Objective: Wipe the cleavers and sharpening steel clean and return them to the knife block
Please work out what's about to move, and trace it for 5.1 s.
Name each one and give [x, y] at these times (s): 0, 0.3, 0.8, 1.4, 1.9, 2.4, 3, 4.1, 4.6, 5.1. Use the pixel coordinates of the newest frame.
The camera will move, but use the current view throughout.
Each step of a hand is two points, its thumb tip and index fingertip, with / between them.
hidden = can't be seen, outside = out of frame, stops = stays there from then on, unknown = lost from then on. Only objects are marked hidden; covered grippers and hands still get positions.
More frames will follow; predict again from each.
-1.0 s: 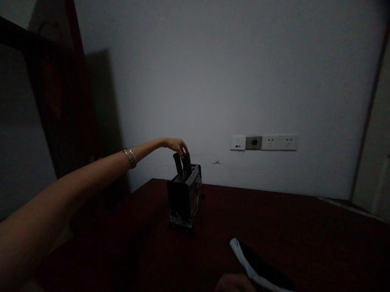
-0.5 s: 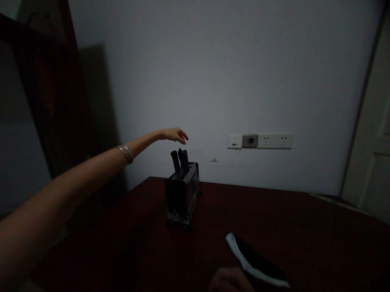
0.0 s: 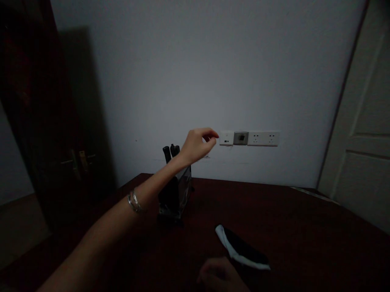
black and white cloth: [241, 248] [241, 248] [236, 240] [284, 247] outside outside outside stops
left hand: [214, 139]/[219, 139] [234, 194]/[239, 188] [222, 201]/[226, 197] [219, 206]/[221, 204] [220, 208]/[223, 206] [220, 208]/[223, 206] [220, 209]/[223, 206] [198, 218]/[200, 219] [149, 204]/[150, 203] [164, 167]/[170, 172]
right hand: [202, 272]/[201, 281] [223, 242]/[222, 243] [245, 260]/[237, 246] [293, 227]/[290, 229] outside unknown

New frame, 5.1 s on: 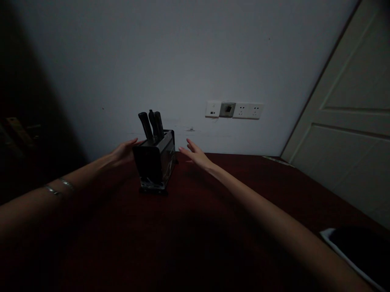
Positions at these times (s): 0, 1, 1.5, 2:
left hand: [140, 139]/[149, 145] [152, 151]/[159, 148] [154, 150]/[161, 149] [155, 148]/[162, 147]
right hand: [179, 148]/[187, 139] [159, 146]/[168, 135] [158, 143]/[168, 133] [159, 141]/[174, 131]

